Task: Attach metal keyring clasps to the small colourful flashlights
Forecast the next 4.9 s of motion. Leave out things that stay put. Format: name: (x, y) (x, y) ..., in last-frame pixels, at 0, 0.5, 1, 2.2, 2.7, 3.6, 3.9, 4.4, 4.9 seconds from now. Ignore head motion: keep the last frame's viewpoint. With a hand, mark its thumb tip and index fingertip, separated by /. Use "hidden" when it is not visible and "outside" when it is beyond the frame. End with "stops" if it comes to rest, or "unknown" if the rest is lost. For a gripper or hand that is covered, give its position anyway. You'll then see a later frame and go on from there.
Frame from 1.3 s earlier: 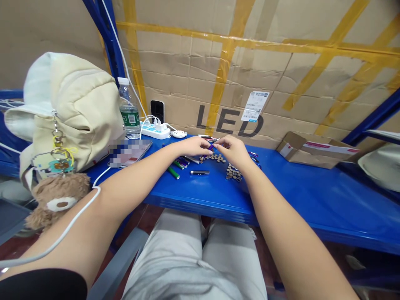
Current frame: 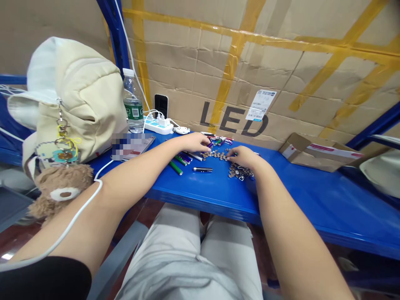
left hand: (211, 152)/(205, 152) (210, 154)/(206, 154) (212, 155)/(212, 155) (213, 156)/(210, 158) (212, 156)/(212, 156) stops
right hand: (228, 159)/(225, 159) (228, 160)/(228, 161) (215, 148)/(215, 152) (221, 159)/(222, 161) (218, 148)/(217, 148) (236, 152)/(236, 153) unknown

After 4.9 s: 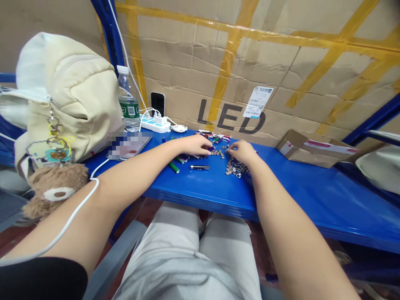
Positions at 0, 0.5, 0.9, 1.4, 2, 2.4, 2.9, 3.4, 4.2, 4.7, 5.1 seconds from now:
purple mini flashlight: (209, 148) (212, 146) (215, 146) (218, 138) (216, 141) (207, 136) (208, 138) (209, 137) (211, 135) (212, 141) (213, 143)
purple metal keyring clasp: hidden hidden hidden hidden hidden hidden (238, 156) (236, 140) (218, 139) stops
left hand: (212, 155)/(211, 154) (214, 152)/(210, 154) (215, 147)/(214, 150) (217, 142)/(221, 141) (214, 143)/(219, 142) (212, 139)/(214, 137) (213, 142)/(215, 140) (211, 141)/(213, 140) (218, 138)/(212, 143) (214, 147)/(214, 146) (217, 145)/(217, 148)
right hand: (226, 150)/(227, 151) (218, 143)/(217, 144) (218, 147)/(221, 151) (220, 142)/(222, 147) (218, 138)/(219, 148) (246, 134)/(242, 140) (238, 159)/(239, 159) (233, 143)/(233, 145) (216, 146)/(216, 143) (220, 142)/(220, 147) (218, 142)/(218, 147)

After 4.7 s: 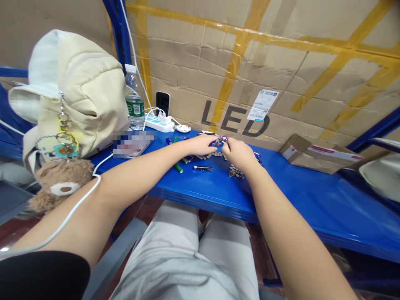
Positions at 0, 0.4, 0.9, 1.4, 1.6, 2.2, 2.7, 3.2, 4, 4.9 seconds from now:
left hand: (217, 148)/(218, 147) (221, 146)/(221, 150) (222, 145)/(221, 147) (215, 137)/(214, 139) (217, 142)/(217, 143) (221, 148)/(222, 147) (224, 146)/(222, 146) (223, 143)/(221, 145) (219, 149)/(221, 145) (219, 144)/(219, 142)

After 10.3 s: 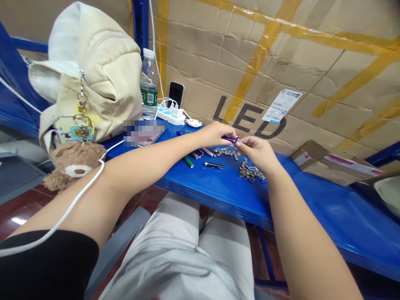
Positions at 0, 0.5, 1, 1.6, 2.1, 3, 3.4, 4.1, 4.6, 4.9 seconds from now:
purple mini flashlight: (229, 139) (228, 136) (229, 138) (234, 140) (227, 138) (229, 141) (220, 136) hidden hidden hidden
dark mini flashlight: hidden hidden hidden hidden hidden hidden hidden (203, 133) (216, 133) (219, 137)
left hand: (231, 145)/(235, 141) (232, 140)/(232, 138) (232, 145)/(233, 141) (232, 141)/(233, 142) (230, 145)/(232, 140) (230, 146)/(233, 141) (224, 135)/(222, 138) (198, 137)/(204, 136) (213, 137)/(218, 135) (217, 142)/(222, 140)
right hand: (233, 144)/(237, 146) (234, 140)/(239, 138) (236, 142)/(237, 143) (236, 141)/(238, 147) (237, 143)/(235, 142) (234, 144)/(237, 149) (242, 139)/(241, 138) (234, 150)/(232, 150) (231, 154)/(230, 154) (231, 155)/(231, 155)

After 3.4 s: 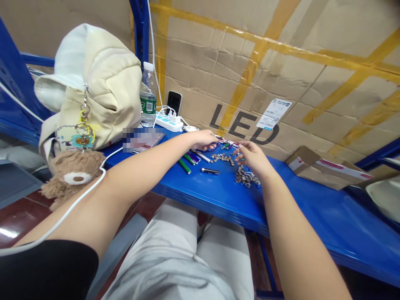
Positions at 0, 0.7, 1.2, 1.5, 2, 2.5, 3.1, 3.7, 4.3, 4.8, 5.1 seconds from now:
dark mini flashlight: hidden (200, 140) (212, 139) (215, 143) (218, 146) stops
left hand: (220, 142)/(218, 145) (196, 144)/(201, 143) (209, 144)/(215, 142) (214, 148)/(219, 146) (217, 152)/(221, 150) (220, 152)/(225, 150) (219, 154)/(225, 151) (218, 153)/(225, 152) (221, 154)/(225, 152) stops
right hand: (237, 145)/(236, 144) (230, 156)/(228, 156) (228, 160)/(227, 160) (228, 160)/(227, 161) (232, 148)/(232, 151) (229, 148)/(228, 150) (229, 148)/(229, 150) (234, 150)/(231, 149) (229, 157)/(227, 155) (232, 147)/(230, 146) (228, 149)/(227, 147)

